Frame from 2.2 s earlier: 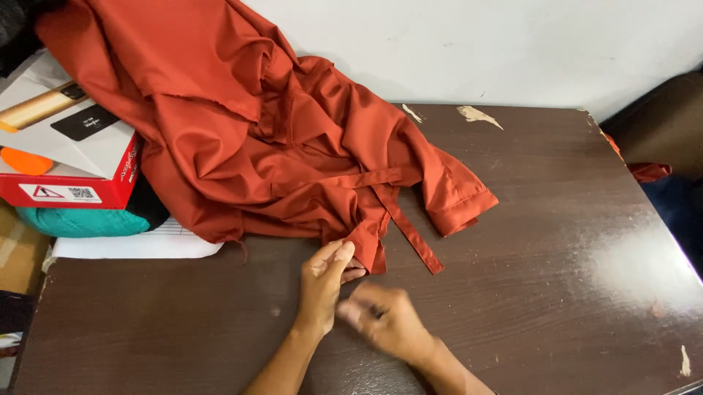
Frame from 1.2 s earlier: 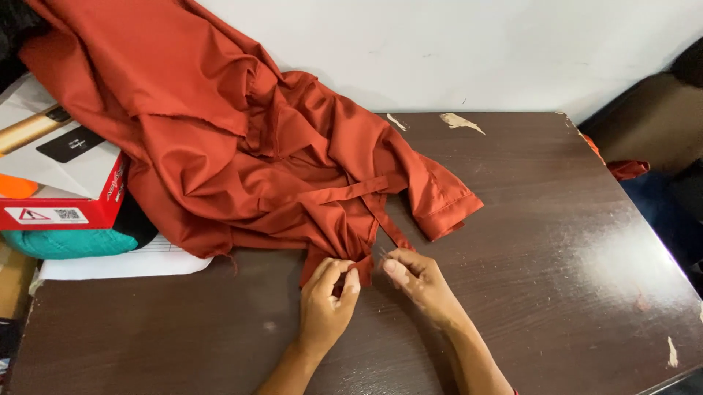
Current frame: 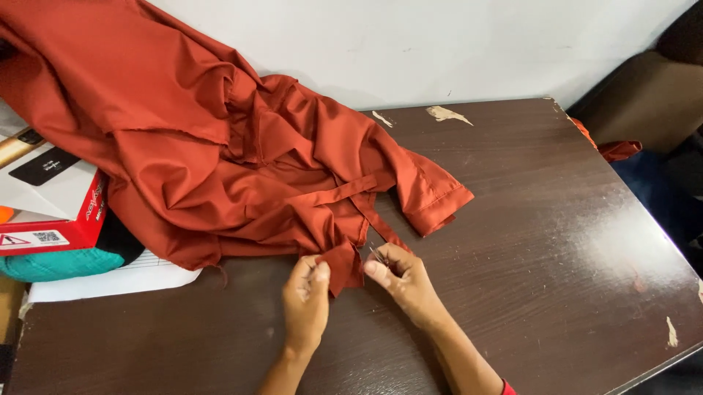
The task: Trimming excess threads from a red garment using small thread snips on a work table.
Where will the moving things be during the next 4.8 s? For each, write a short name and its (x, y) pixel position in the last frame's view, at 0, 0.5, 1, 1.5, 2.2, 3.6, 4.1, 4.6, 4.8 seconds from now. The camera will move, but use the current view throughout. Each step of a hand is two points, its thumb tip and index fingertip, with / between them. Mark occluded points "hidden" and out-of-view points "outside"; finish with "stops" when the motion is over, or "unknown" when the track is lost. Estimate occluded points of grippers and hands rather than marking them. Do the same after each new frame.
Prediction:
small thread snips: (380, 258) (370, 305) (360, 259) (385, 251) (391, 248) (400, 253) (379, 273) (353, 315) (364, 274)
left hand: (324, 266)/(330, 274) (299, 255)/(299, 267) (280, 257)/(282, 238) (280, 245)/(275, 242) (243, 243)/(261, 218) (359, 287)/(371, 312) (338, 269)/(341, 274) (319, 258)/(323, 266) (321, 258)/(309, 287)
right hand: (365, 263)/(374, 274) (342, 305)/(356, 321) (356, 268)/(364, 265) (362, 256)/(369, 260) (365, 254)/(375, 261) (378, 259)/(375, 265) (359, 269)/(362, 283) (338, 329)/(341, 318) (352, 283)/(358, 269)

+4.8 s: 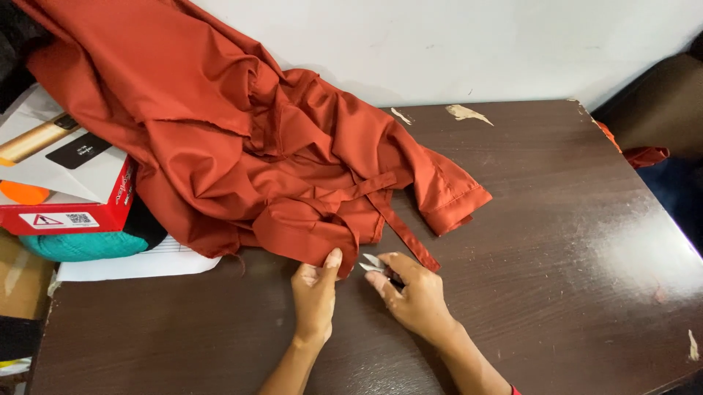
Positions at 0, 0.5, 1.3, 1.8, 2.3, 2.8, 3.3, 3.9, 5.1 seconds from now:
small thread snips: (380, 269) (385, 257) (391, 268) (387, 280) (378, 265) (377, 265) (375, 267) (379, 265) (392, 258)
left hand: (337, 252)/(324, 279) (345, 255)/(333, 284) (358, 265)/(359, 270) (351, 258)/(350, 261) (340, 249)/(338, 249) (344, 251)/(343, 244) (345, 253)/(347, 259) (349, 254)/(351, 264) (351, 254)/(346, 279)
right hand: (368, 277)/(374, 264) (374, 264)/(381, 260) (376, 263)/(378, 274) (370, 282)/(372, 285) (365, 274)/(374, 268) (365, 272)/(375, 274) (361, 274)/(368, 278) (368, 267)/(367, 274) (368, 264)/(381, 278)

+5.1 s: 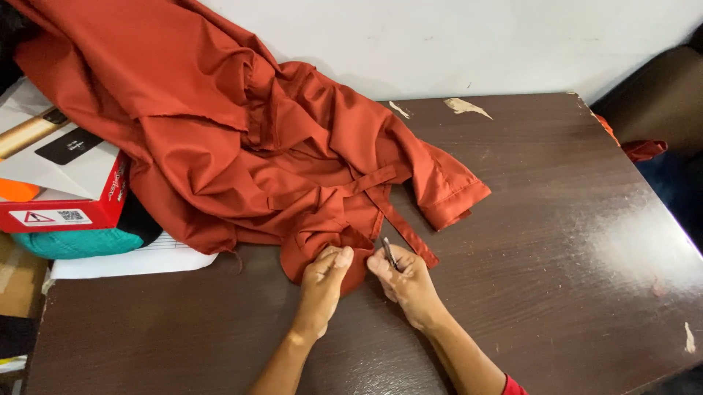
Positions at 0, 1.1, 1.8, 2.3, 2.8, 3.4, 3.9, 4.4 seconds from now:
small thread snips: (390, 255) (388, 250) (396, 267) (386, 267) (378, 260) (390, 274) (395, 263) (383, 270)
left hand: (348, 250)/(344, 275) (347, 250)/(342, 273) (355, 257)/(358, 270) (353, 255)/(364, 251) (349, 251)/(360, 249) (343, 249)/(349, 249) (341, 249)/(347, 250) (347, 252)/(352, 244)
right hand: (366, 260)/(379, 275) (374, 258)/(377, 261) (372, 261)/(375, 259) (374, 270)/(380, 264) (370, 264)/(376, 255) (373, 272)/(381, 287) (368, 262)/(373, 265) (356, 267)/(363, 275)

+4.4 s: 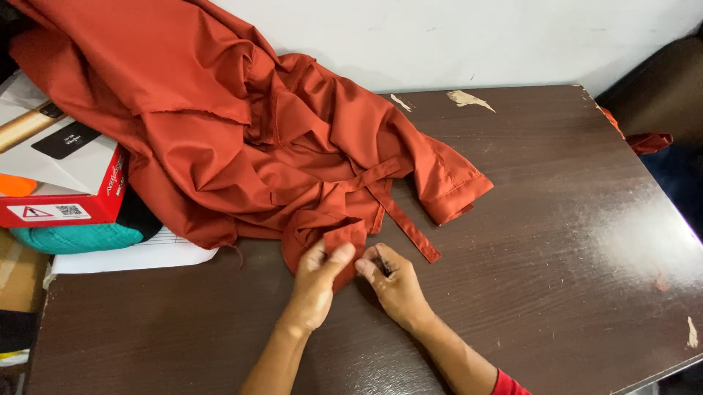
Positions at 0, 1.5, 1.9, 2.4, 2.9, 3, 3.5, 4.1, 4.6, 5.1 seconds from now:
small thread snips: (383, 264) (405, 251) (403, 240) (407, 237) (406, 240) (402, 244) (449, 227) (370, 268) (418, 227) (369, 388)
left hand: (347, 247)/(352, 238) (360, 256)/(368, 242) (279, 242)/(267, 230) (295, 238)/(304, 233) (312, 245)/(320, 238) (347, 255)/(339, 227) (344, 271)/(361, 247) (285, 246)/(288, 223) (305, 241)/(301, 208) (302, 240)/(289, 214)
right hand: (357, 261)/(363, 269) (385, 246)/(379, 260) (389, 253)/(391, 247) (394, 251)/(395, 250) (394, 254)/(385, 235) (385, 257)/(375, 247) (435, 227)/(437, 240) (380, 281)/(369, 268) (413, 231)/(415, 213) (358, 381)/(354, 359)

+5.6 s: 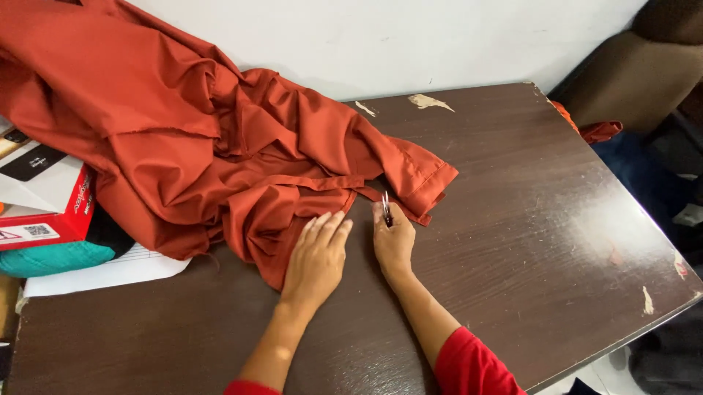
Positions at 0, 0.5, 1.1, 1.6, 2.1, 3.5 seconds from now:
small thread snips: (387, 211) (375, 213) (342, 230) (352, 230) (357, 232) (414, 201)
left hand: (344, 243)/(348, 221) (327, 229)/(327, 225) (327, 229)/(326, 217) (338, 236)/(333, 232) (329, 230)/(329, 226) (357, 335)/(365, 319)
right hand: (377, 206)/(374, 216) (363, 212)/(368, 205) (345, 242)/(346, 227) (347, 239)/(348, 231) (354, 237)/(352, 223) (409, 206)/(414, 202)

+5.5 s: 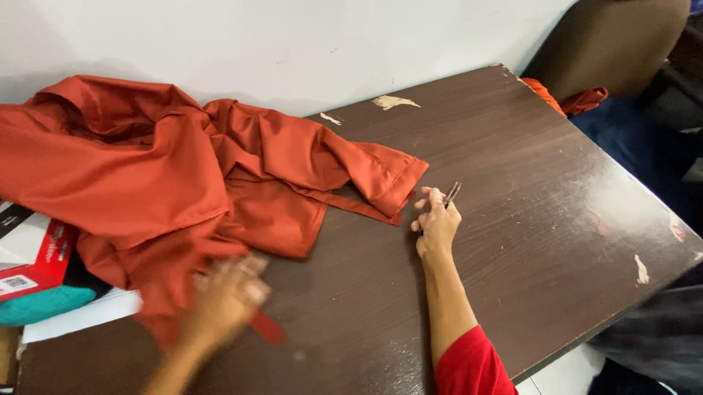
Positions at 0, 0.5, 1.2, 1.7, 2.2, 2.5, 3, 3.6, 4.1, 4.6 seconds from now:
rust-red garment: (209, 192) (207, 192) (199, 191) (188, 204) (184, 203) (180, 204) (182, 204) (177, 206) stops
small thread snips: (451, 195) (365, 233) (379, 227) (350, 234) (346, 234) (330, 244) (333, 244) (337, 253) (327, 245) (325, 249)
left hand: (258, 291)/(259, 271) (267, 273)/(265, 252) (232, 245)/(218, 237) (314, 294)/(316, 273) (294, 280)/(283, 248) (299, 282)/(285, 250) (303, 280)/(283, 250) (285, 279)/(272, 254) (293, 285)/(279, 256) (303, 289)/(282, 257)
right hand: (430, 191)/(419, 192) (365, 239)/(371, 239) (375, 234)/(375, 240) (334, 251)/(342, 258) (324, 246)/(322, 239) (316, 257)/(324, 264) (314, 256)/(335, 263) (317, 255)/(316, 248) (309, 255)/(318, 268) (308, 258)/(305, 257)

